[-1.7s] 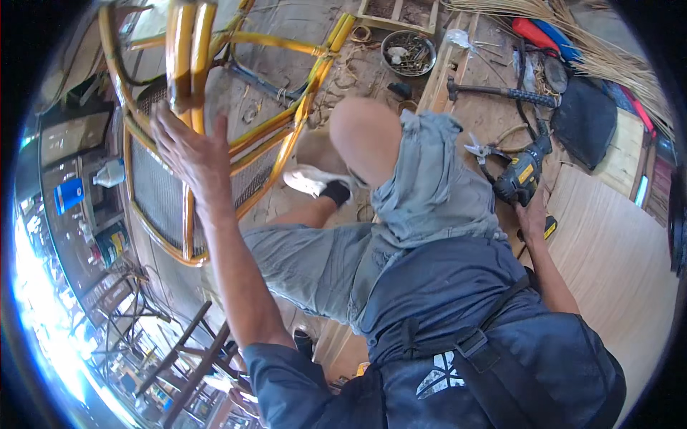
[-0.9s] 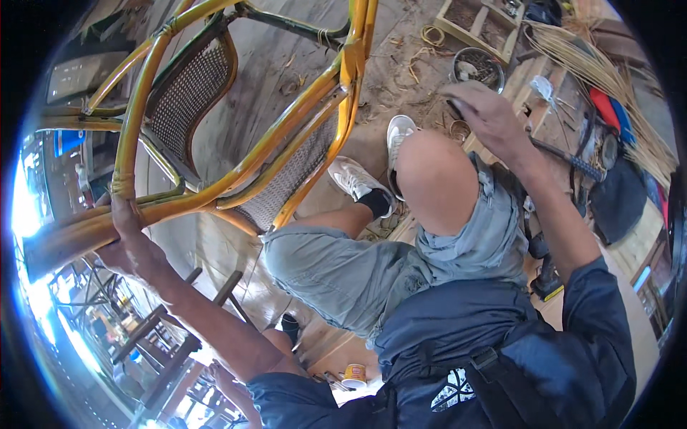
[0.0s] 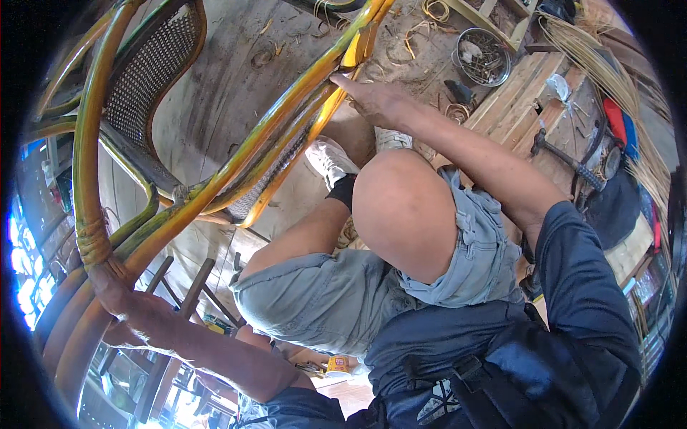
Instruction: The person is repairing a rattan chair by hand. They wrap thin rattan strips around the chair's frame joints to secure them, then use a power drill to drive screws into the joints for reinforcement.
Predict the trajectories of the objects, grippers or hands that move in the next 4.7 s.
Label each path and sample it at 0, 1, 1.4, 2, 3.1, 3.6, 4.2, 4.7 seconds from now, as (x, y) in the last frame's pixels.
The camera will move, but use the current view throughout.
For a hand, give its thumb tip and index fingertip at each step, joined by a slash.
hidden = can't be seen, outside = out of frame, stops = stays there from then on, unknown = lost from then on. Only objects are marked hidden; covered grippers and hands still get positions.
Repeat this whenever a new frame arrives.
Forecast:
yellow rattan armchair: (193, 161) (181, 155) (169, 182) (180, 168) (177, 151) (195, 79) (193, 68) (201, 87)
left hand: (109, 287)/(98, 279) (131, 288)/(127, 290) (268, 164)/(282, 155) (266, 153)/(272, 150) (267, 152)/(280, 150) (333, 98)/(317, 90) (331, 127)/(336, 134) (275, 189)/(289, 183)

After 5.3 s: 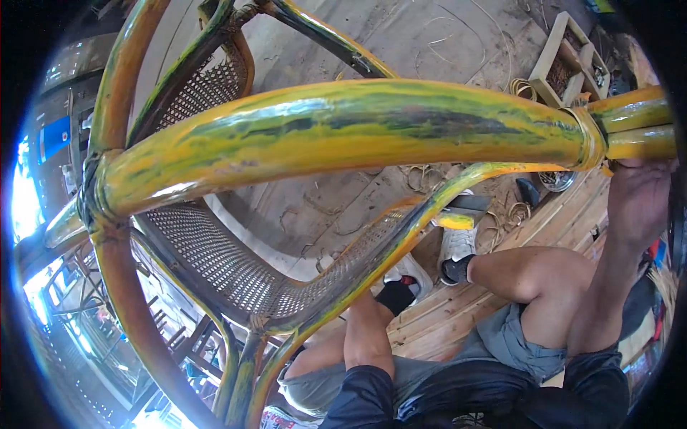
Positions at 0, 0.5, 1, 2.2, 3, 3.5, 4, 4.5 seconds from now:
yellow rattan armchair: (274, 182) (249, 202) (282, 312) (237, 230) (185, 227) (201, 214) (200, 218) (209, 206)
left hand: (324, 268)/(335, 256) (292, 277)/(298, 256) (228, 360)/(218, 327) (123, 296)/(139, 279) (119, 290)/(128, 267) (124, 294)/(129, 273) (122, 292)/(123, 272) (122, 301)/(124, 279)

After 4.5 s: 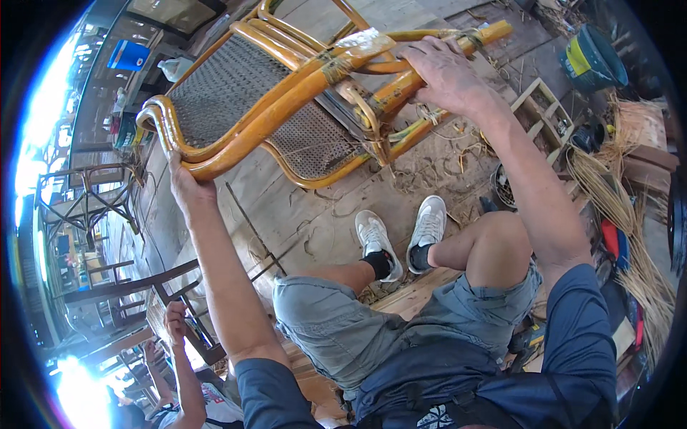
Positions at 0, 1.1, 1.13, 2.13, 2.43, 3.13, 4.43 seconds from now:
yellow rattan armchair: (301, 97) (350, 149) (348, 149) (342, 141) (321, 128) (276, 124) (304, 98)
left hand: (173, 150)/(181, 144) (184, 172)/(197, 167) (184, 172)/(197, 167) (173, 170)/(181, 152) (147, 137)/(156, 124) (124, 109)/(126, 100) (267, 286)/(231, 206)
right hand: (421, 90)/(402, 48) (433, 102)/(430, 78) (431, 93)/(426, 74) (445, 150)/(448, 92) (421, 87)/(426, 21) outside outside

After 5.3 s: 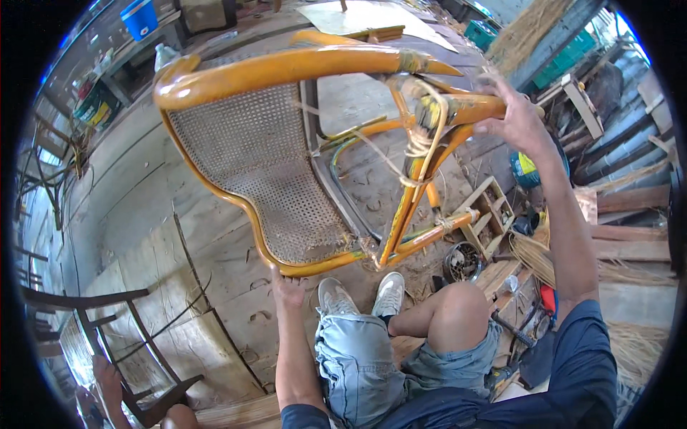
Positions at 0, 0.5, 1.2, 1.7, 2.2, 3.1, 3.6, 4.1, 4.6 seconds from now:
yellow rattan armchair: (322, 150) (325, 156) (339, 176) (362, 192) (355, 207) (377, 212) stops
left hand: (272, 263)/(285, 262) (243, 255)/(246, 256) (108, 157)/(102, 163) (124, 158)/(105, 168) (205, 234)/(170, 207) (312, 243)/(305, 226) (356, 264)/(348, 280) (453, 309)/(437, 290) (439, 289)/(429, 265)
right hand: (471, 128)/(482, 76) (500, 151)/(512, 113) (443, 257)/(442, 247) (428, 278)/(426, 272) (468, 283)/(465, 278) (461, 272)/(465, 267) (490, 286)/(490, 279) (482, 286)/(484, 275) (481, 288)/(480, 280)

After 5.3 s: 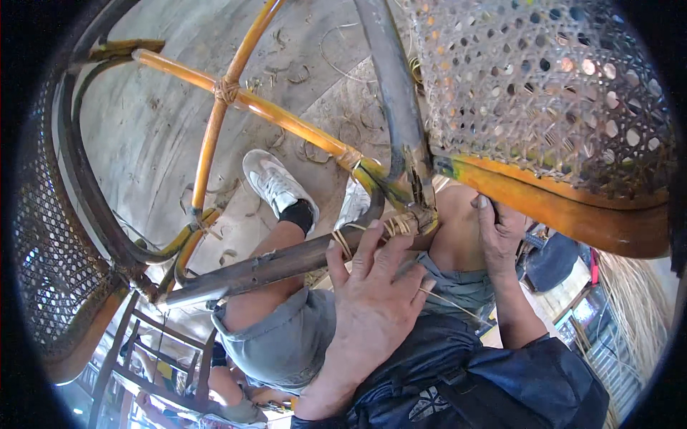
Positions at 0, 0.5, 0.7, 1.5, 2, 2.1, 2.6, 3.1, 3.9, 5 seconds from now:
yellow rattan armchair: (236, 118) (254, 141) (252, 149) (245, 125) (181, 74) (178, 70) (146, 73) (171, 70) hidden hidden
thin rattan binding strip: (395, 230) (398, 230) (394, 229) (417, 250) (395, 225) (394, 227) (403, 220) (394, 215) (279, 196) (279, 196)
left hand: (423, 288)/(416, 274) (422, 297)/(414, 288) (421, 298)/(413, 290) (396, 211)/(373, 187) (378, 136)/(367, 131) (373, 128)/(361, 122) (338, 131)/(329, 104) (357, 146)/(336, 114) unknown
right hand: (483, 204)/(480, 194) (424, 242)/(445, 198) (420, 240)/(445, 192) (412, 224)/(433, 180) (405, 211)/(391, 214) (403, 215)/(387, 222) (388, 224)/(375, 237) (377, 233)/(367, 238) (368, 175)/(405, 117) (321, 225)/(341, 140)

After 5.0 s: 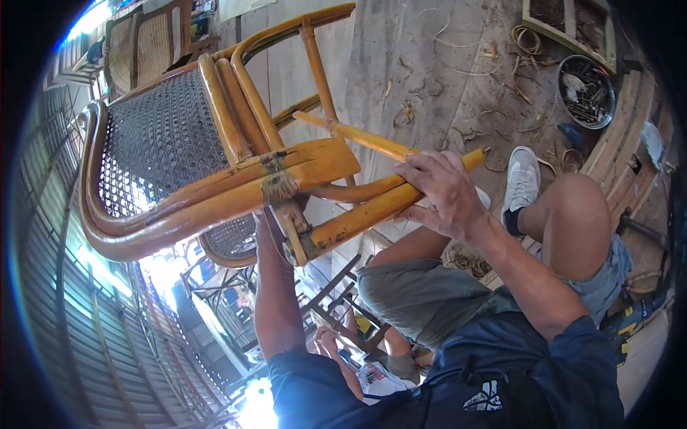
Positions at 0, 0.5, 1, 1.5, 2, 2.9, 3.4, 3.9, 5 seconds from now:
yellow rattan armchair: (247, 161) (263, 205) (272, 162) (282, 122) (298, 125) (310, 155) stops
thin rattan binding strip: (283, 238) (283, 238) (283, 238) (283, 238) (283, 238) (407, 243) (396, 249) (442, 208) (446, 203)
left hand: (256, 170)/(281, 155) (278, 214)/(291, 202) (377, 160)/(372, 141) (438, 96)/(448, 91) (411, 159)/(411, 150) (458, 149)/(449, 125) (409, 142)/(402, 121) (338, 157)/(345, 134) (274, 220)/(276, 198)
right hand: (402, 218)/(400, 169) (410, 238)/(403, 194) (462, 188)/(456, 150) (482, 133)/(487, 120) (498, 152)/(503, 135) (497, 206)/(503, 197) (498, 203)/(502, 193) (508, 200)/(515, 194) (514, 201)/(520, 193)

